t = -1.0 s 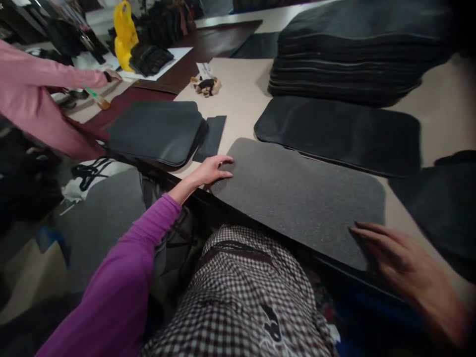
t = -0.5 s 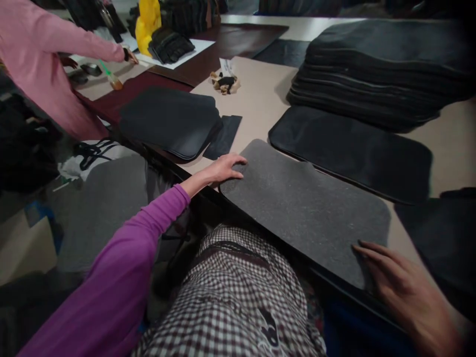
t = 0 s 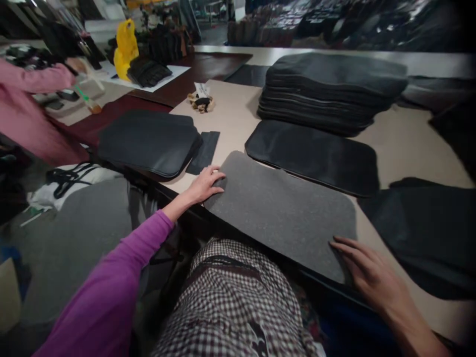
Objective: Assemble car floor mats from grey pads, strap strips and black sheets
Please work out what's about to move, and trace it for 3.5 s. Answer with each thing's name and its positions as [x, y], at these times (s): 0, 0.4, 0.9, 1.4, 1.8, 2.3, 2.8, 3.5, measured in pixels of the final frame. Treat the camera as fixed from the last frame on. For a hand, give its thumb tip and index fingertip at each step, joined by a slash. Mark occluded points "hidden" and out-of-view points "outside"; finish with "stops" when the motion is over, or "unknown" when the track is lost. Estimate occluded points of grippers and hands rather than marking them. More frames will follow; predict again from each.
left hand: [223, 190]/[226, 177] [244, 196]/[249, 177] [242, 205]/[248, 185] [244, 205]/[250, 185] unknown
right hand: [344, 258]/[332, 246] [348, 257]/[332, 244] [353, 253]/[334, 239] [278, 222]/[269, 198] [292, 197]/[298, 181] [283, 217]/[283, 196] [283, 217]/[282, 196] [334, 236]/[340, 219]

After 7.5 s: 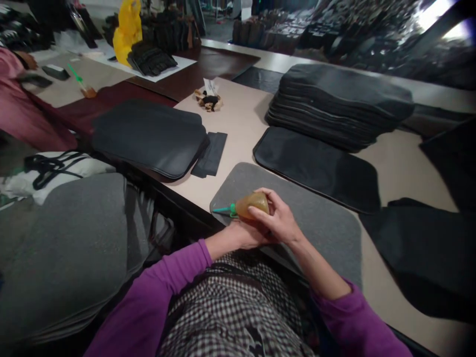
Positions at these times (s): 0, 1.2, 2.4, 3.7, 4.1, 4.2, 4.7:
amber glue bottle with green nozzle: [251, 206] [283, 173] [338, 202] [444, 304] outside outside outside
left hand: [276, 239]/[279, 222] [266, 227]/[264, 205] [262, 197]/[263, 179] [259, 195]/[261, 179] unknown
right hand: [250, 208]/[255, 193] [278, 176]/[291, 164] [337, 203]/[354, 194] [458, 306]/outside outside outside outside

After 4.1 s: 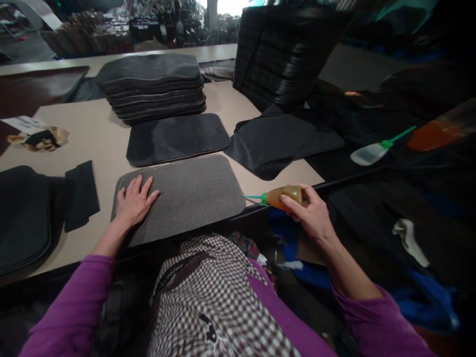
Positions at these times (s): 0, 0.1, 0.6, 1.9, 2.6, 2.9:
amber glue bottle with green nozzle: [283, 197] [286, 202] [278, 219] [180, 218] [268, 203] hidden
right hand: [282, 197]/[290, 188] [284, 202]/[291, 193] [280, 222]/[286, 210] [174, 224]/[177, 204] [264, 207]/[268, 189] unknown

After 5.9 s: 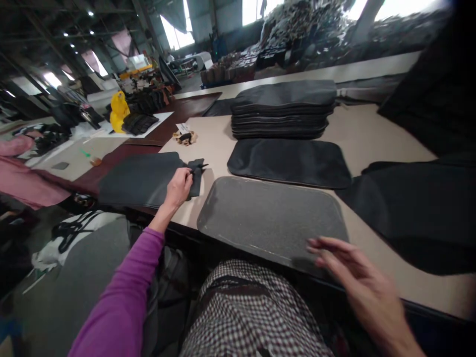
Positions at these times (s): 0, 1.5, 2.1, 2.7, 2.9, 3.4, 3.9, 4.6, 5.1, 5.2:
black strap strip: [195, 173] [301, 233] [298, 227] [299, 225] [298, 224] [298, 226] [297, 227] [297, 227] [294, 223] [294, 223]
left hand: [190, 176]/[193, 177] [297, 190]/[294, 190] [296, 188]/[293, 188] [296, 194]/[295, 194] [297, 198]/[294, 196] [298, 199]/[298, 194] [297, 200]/[298, 195] [298, 198]/[298, 192] [204, 180]/[207, 176] [197, 185]/[200, 183]
right hand: [324, 253]/[316, 241] [315, 256]/[309, 243] [308, 250]/[305, 246] [304, 255]/[305, 256] [300, 256]/[301, 258] [299, 258]/[299, 259] [298, 261]/[294, 259] [299, 272]/[293, 254] [302, 260]/[295, 240] [300, 259]/[296, 238]

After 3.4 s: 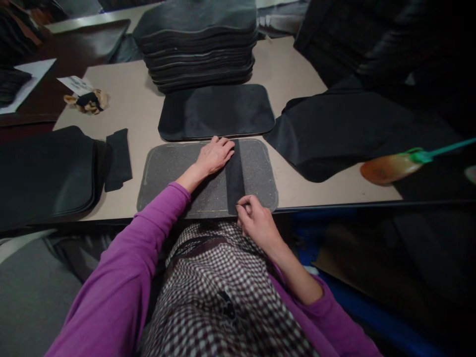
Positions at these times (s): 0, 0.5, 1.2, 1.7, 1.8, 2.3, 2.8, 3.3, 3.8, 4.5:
black strap strip: [118, 159] [118, 159] [118, 159] [118, 159] [113, 154] [104, 168] [188, 234] [176, 232] [170, 190] [172, 182]
left hand: [233, 152]/[234, 147] [233, 153]/[234, 147] [234, 151]/[234, 145] [131, 158]/[135, 151] [126, 166]/[131, 163] [110, 176]/[121, 165] [155, 223]/[164, 210] [164, 192]/[163, 191] [167, 149]/[169, 150] [176, 146]/[176, 144]
right hand: [238, 206]/[238, 206] [238, 208]/[235, 207] [239, 217]/[232, 205] [240, 207]/[231, 193] [237, 207]/[231, 191] [182, 202]/[176, 199] [179, 199]/[178, 201] [165, 217]/[169, 219] [176, 207]/[175, 196] [176, 200]/[177, 197]

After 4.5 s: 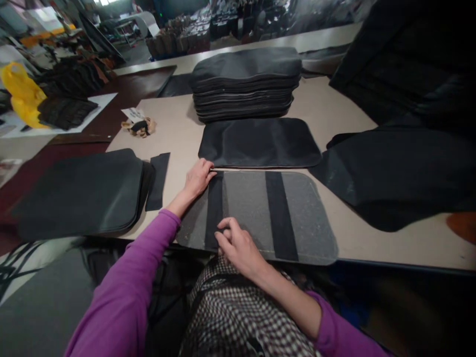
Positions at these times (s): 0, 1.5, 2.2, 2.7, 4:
left hand: [216, 171]/[215, 169] [216, 182]/[216, 177] [210, 181]/[212, 175] [205, 251]/[213, 240] [203, 250]/[208, 245]
right hand: [219, 232]/[219, 228] [211, 257]/[210, 253] [298, 274]/[286, 262] [224, 258]/[217, 246] [223, 252]/[219, 246]

